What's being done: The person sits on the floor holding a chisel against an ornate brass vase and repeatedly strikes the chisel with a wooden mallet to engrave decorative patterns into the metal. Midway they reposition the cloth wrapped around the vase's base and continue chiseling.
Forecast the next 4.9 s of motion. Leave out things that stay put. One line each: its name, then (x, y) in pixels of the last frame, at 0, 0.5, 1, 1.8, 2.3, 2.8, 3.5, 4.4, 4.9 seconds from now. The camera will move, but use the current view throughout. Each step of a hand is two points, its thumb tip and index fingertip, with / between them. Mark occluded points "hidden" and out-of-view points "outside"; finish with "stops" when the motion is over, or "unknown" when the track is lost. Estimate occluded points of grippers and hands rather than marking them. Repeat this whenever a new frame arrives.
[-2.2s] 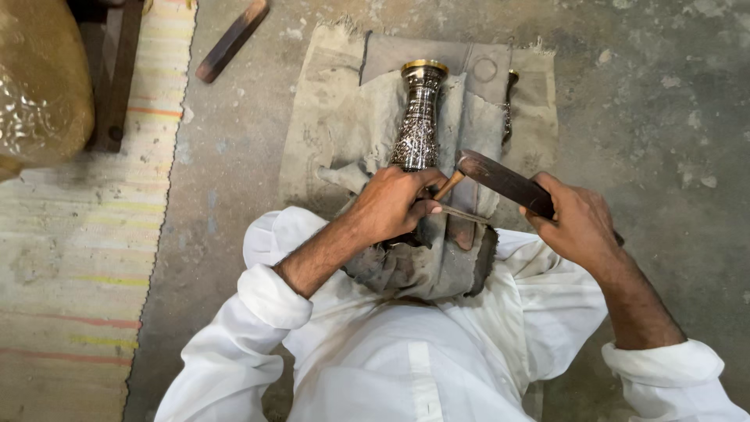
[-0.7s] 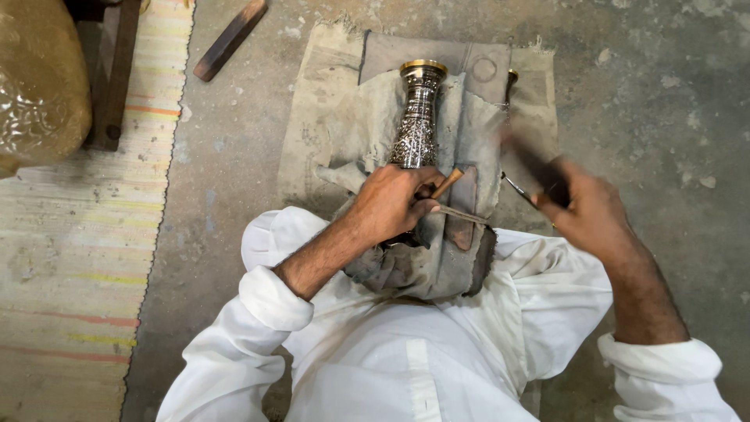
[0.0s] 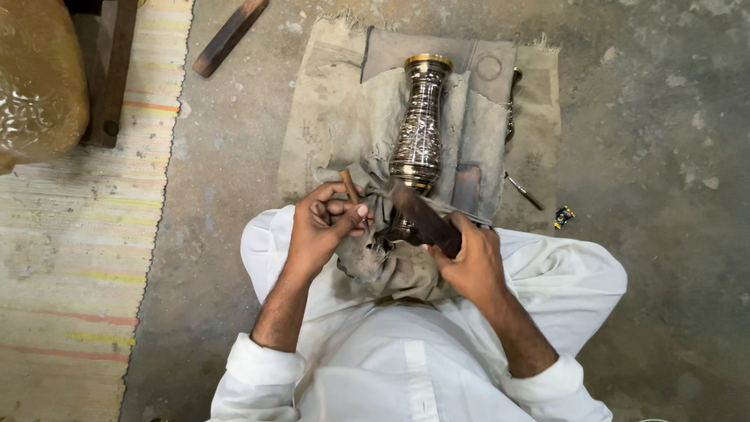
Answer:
dark wooden mallet stick: (429, 223) (436, 218) (515, 197) (520, 183) (530, 183) (532, 183) (537, 140) (529, 166) (519, 136)
small wooden-handled chisel: (353, 192) (393, 179) (439, 185) (442, 185) (439, 185) (435, 186) (430, 186) (424, 187) (419, 186)
left hand: (361, 210)/(359, 193) (401, 201)/(401, 177) (435, 210)/(436, 180) (435, 212)/(436, 184) (434, 211)/(435, 182) (435, 212)/(439, 180) (427, 211)/(433, 188) (420, 210)/(425, 181) (415, 208)/(423, 185)
right hand: (428, 249)/(443, 225) (425, 251)/(442, 230) (505, 220)/(509, 201) (524, 205)/(530, 181) (525, 197)/(530, 171) (526, 196)/(527, 168) (530, 180)/(544, 158) (534, 177)/(528, 149) (532, 172)/(525, 142)

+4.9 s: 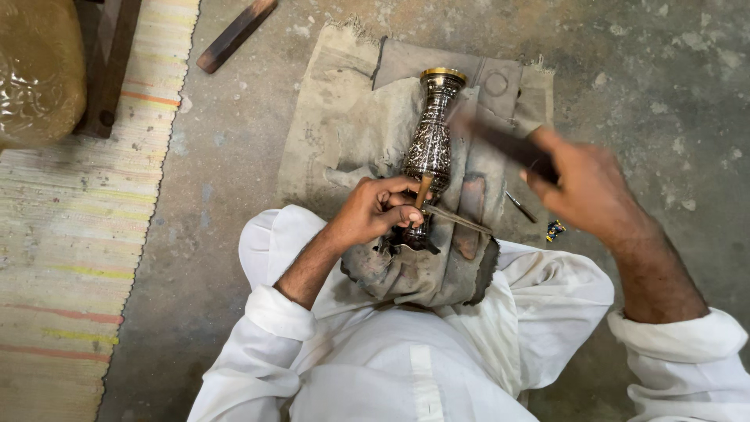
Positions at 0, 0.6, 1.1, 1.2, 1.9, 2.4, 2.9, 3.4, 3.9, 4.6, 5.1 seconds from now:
dark wooden mallet stick: (521, 150) (511, 183) (511, 203) (524, 191) (532, 207) (529, 201) (551, 197) (544, 201) (542, 224) (533, 196) (548, 166)
small wooden-handled chisel: (422, 193) (388, 176) (450, 192) (450, 193) (451, 193) (453, 195) (453, 196) (451, 192) (439, 183) (440, 195) (442, 196)
left hand: (418, 214)/(426, 192) (398, 198)/(398, 176) (444, 216)/(447, 190) (443, 215)/(446, 188) (443, 216)/(447, 187) (443, 216)/(448, 194) (444, 218)/(451, 193) (442, 214)/(449, 186) (437, 204)/(439, 177) (436, 216)/(439, 189) (436, 218)/(439, 192)
right hand: (532, 185)/(527, 156) (513, 211)/(525, 196) (509, 230)/(522, 215) (514, 218)/(529, 202) (532, 222)/(541, 203) (532, 221)/(545, 203) (537, 225)/(553, 209) (540, 214)/(552, 192) (535, 235)/(534, 214) (529, 207)/(538, 188) (535, 199)/(553, 186)

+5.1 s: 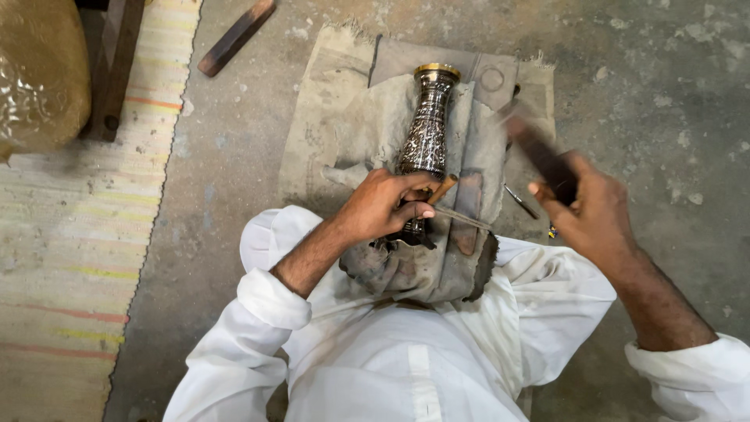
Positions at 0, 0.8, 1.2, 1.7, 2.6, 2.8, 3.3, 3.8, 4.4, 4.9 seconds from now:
dark wooden mallet stick: (546, 161) (545, 194) (554, 194) (551, 168) (494, 204) (426, 246) (477, 220) (531, 174) (529, 189) (530, 189)
small wooden-handled chisel: (439, 192) (438, 196) (439, 195) (438, 189) (406, 173) (383, 172) (421, 179) (440, 187) stops
left hand: (434, 214)/(436, 188) (430, 216)/(439, 191) (431, 214)/(440, 188) (431, 209)/(435, 181) (412, 193)/(412, 169) (393, 192)/(390, 170) (422, 200)/(425, 171) (437, 209)/(437, 179) stops
right hand: (534, 194)/(552, 180) (536, 198)/(549, 182) (547, 204)/(559, 185) (545, 199)/(558, 179) (476, 238)/(493, 215) (428, 259)/(447, 241) (449, 248)/(460, 234) (506, 211)/(515, 192) (526, 202)/(539, 187) (527, 203)/(541, 189)

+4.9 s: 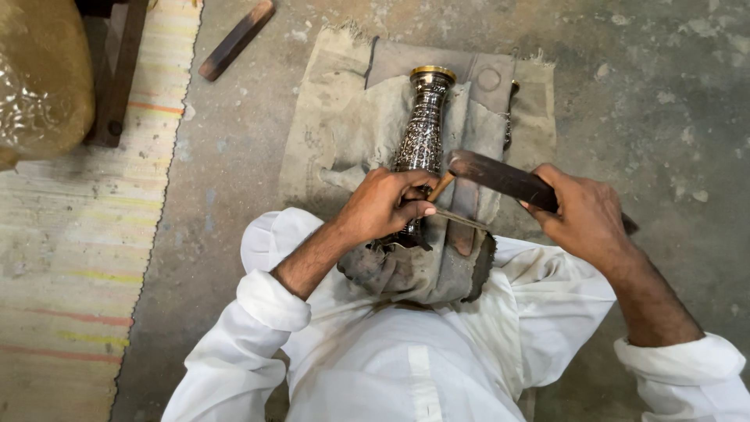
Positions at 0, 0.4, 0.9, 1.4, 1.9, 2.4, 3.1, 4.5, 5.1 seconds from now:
dark wooden mallet stick: (530, 189) (534, 194) (532, 152) (503, 189) (527, 179) (538, 185) (545, 184) (567, 125) (513, 178)
small wooden-handled chisel: (439, 188) (438, 190) (435, 187) (424, 190) (431, 190) (433, 192) (435, 194) (432, 188) (417, 190)
left hand: (434, 209)/(438, 180) (433, 212)/(437, 184) (430, 208)/(431, 177) (423, 211)/(426, 180) (430, 212)/(431, 180) (428, 212)/(431, 181) (429, 213)/(434, 184) (428, 207)/(429, 179) (417, 209)/(417, 177)
right hand: (527, 203)/(541, 188) (532, 207)/(541, 191) (536, 193)/(546, 174) (502, 227)/(512, 215) (527, 199)/(536, 179) (534, 194)/(543, 173) (541, 192)/(553, 175) (540, 172)/(558, 149) (511, 202)/(520, 180)

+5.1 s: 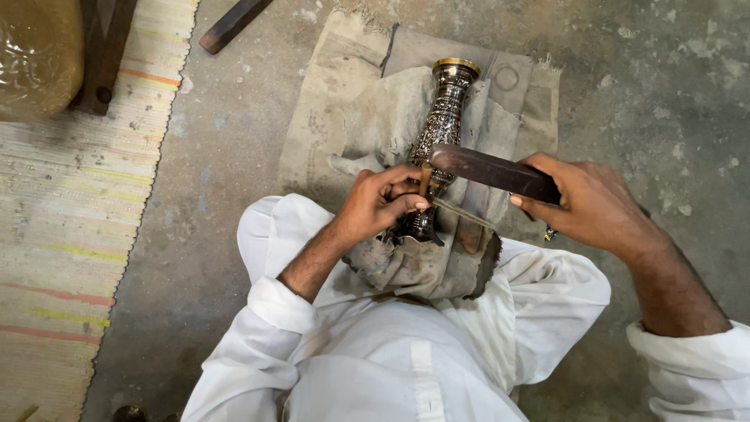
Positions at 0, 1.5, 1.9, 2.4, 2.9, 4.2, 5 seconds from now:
dark wooden mallet stick: (521, 179) (546, 147) (553, 166) (564, 149) (532, 129) (462, 240) (460, 237)
small wooden-handled chisel: (424, 184) (426, 191) (422, 189) (425, 176) (400, 170) (398, 158) (396, 154)
left hand: (423, 203)/(425, 172) (426, 205)/(430, 176) (425, 201)/(427, 172) (427, 198)/(426, 172) (410, 187)/(407, 166) (413, 172)/(410, 152) (410, 165)/(408, 147)
right hand: (518, 203)/(528, 182) (548, 169)/(544, 142) (551, 181)/(544, 153) (556, 162)/(539, 128) (522, 172)/(536, 157) (438, 238)/(445, 240) (438, 233)/(444, 233)

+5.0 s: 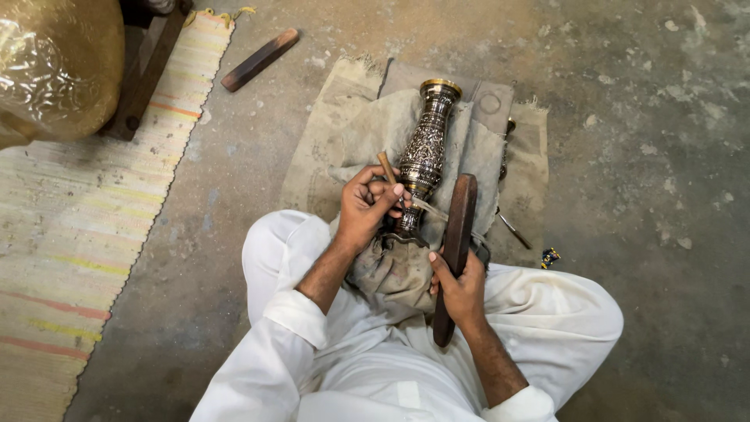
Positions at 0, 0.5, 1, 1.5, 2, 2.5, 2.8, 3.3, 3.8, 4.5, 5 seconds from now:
dark wooden mallet stick: (454, 258) (452, 266) (467, 270) (510, 205) (519, 185) (528, 196) (531, 189) (513, 146) (504, 152) (420, 255) (443, 227)
small wooden-handled chisel: (389, 173) (386, 182) (414, 196) (431, 205) (431, 205) (428, 205) (426, 204) (416, 205) (414, 205) (356, 200) (354, 209)
left hand: (402, 183)/(401, 167) (397, 194)/(397, 179) (414, 218)/(420, 199) (426, 227)/(431, 203) (425, 227)/(432, 202) (422, 227)/(428, 202) (421, 226)/(427, 200) (413, 223)/(420, 201) (412, 221)/(419, 203) (368, 217)/(362, 207) (363, 222)/(361, 210)
right hand: (431, 253)/(438, 255) (429, 262)/(434, 263) (449, 272)/(445, 259) (507, 228)/(513, 204) (521, 206)/(524, 182) (523, 203)/(527, 181) (531, 201)/(522, 178) (515, 183)/(523, 155) (521, 182)/(511, 157) (418, 268)/(435, 241) (427, 258)/(442, 243)

